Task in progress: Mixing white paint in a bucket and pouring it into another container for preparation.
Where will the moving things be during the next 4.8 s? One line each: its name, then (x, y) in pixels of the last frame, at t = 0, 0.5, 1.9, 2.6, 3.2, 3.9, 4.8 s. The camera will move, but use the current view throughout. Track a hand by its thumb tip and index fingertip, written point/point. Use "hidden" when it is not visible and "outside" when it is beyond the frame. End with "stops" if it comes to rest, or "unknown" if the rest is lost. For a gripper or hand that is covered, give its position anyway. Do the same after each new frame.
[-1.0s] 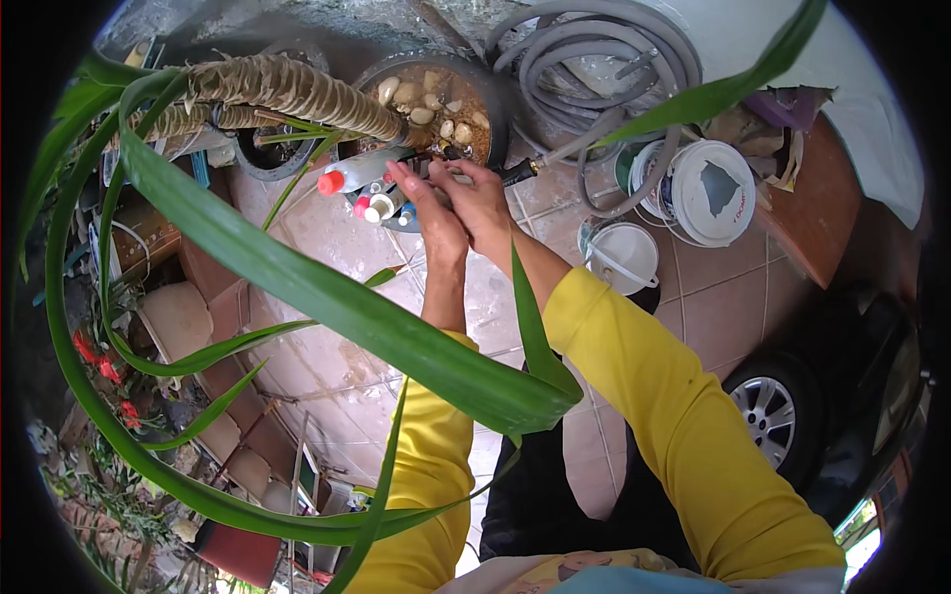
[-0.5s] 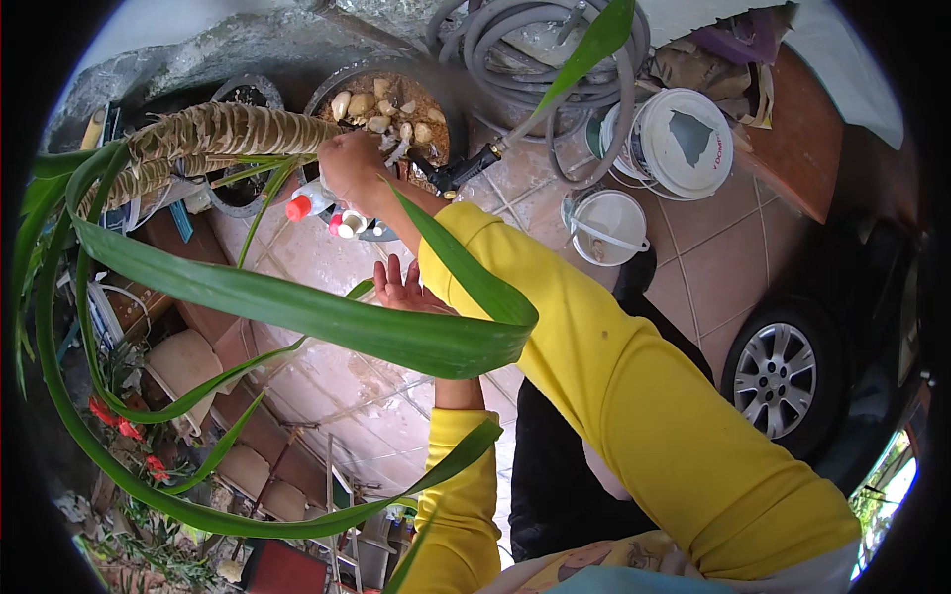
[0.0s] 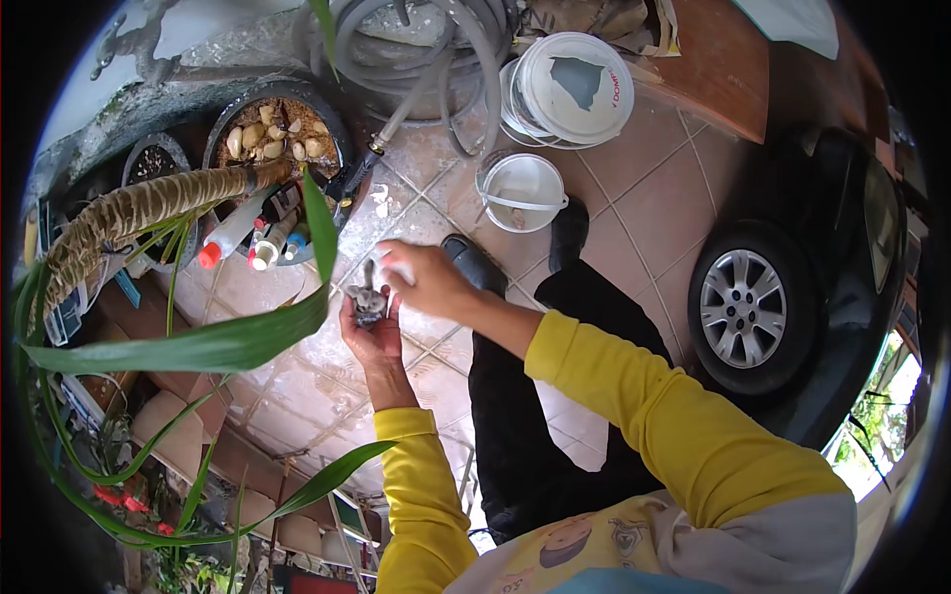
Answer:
small white paint bucket with stirring stick: (523, 192) (547, 203) hidden hidden hidden hidden hidden
crumpled gray-white rag: (367, 301) (404, 386) hidden hidden hidden hidden hidden
left hand: (341, 300)/(355, 285) (399, 367)/(398, 362) (672, 12)/outside unknown
right hand: (392, 271)/(386, 248) (546, 224)/(551, 224) unknown

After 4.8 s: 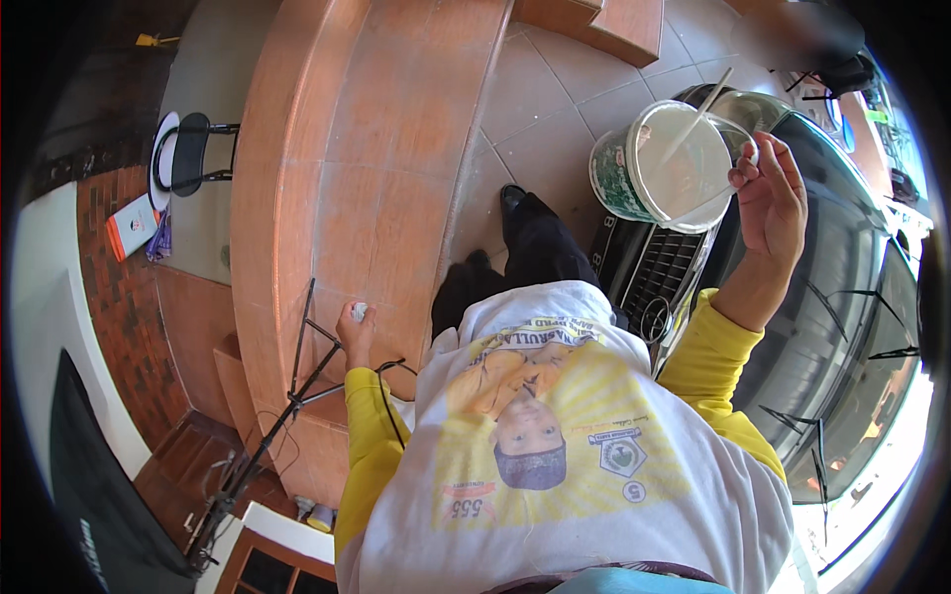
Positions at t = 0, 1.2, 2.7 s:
small white paint bucket with stirring stick: (666, 166) outside (93, 99)
crumpled gray-white rag: (358, 312) outside hidden
left hand: (374, 307)/(364, 305) outside unknown
right hand: (769, 152)/(759, 136) outside outside

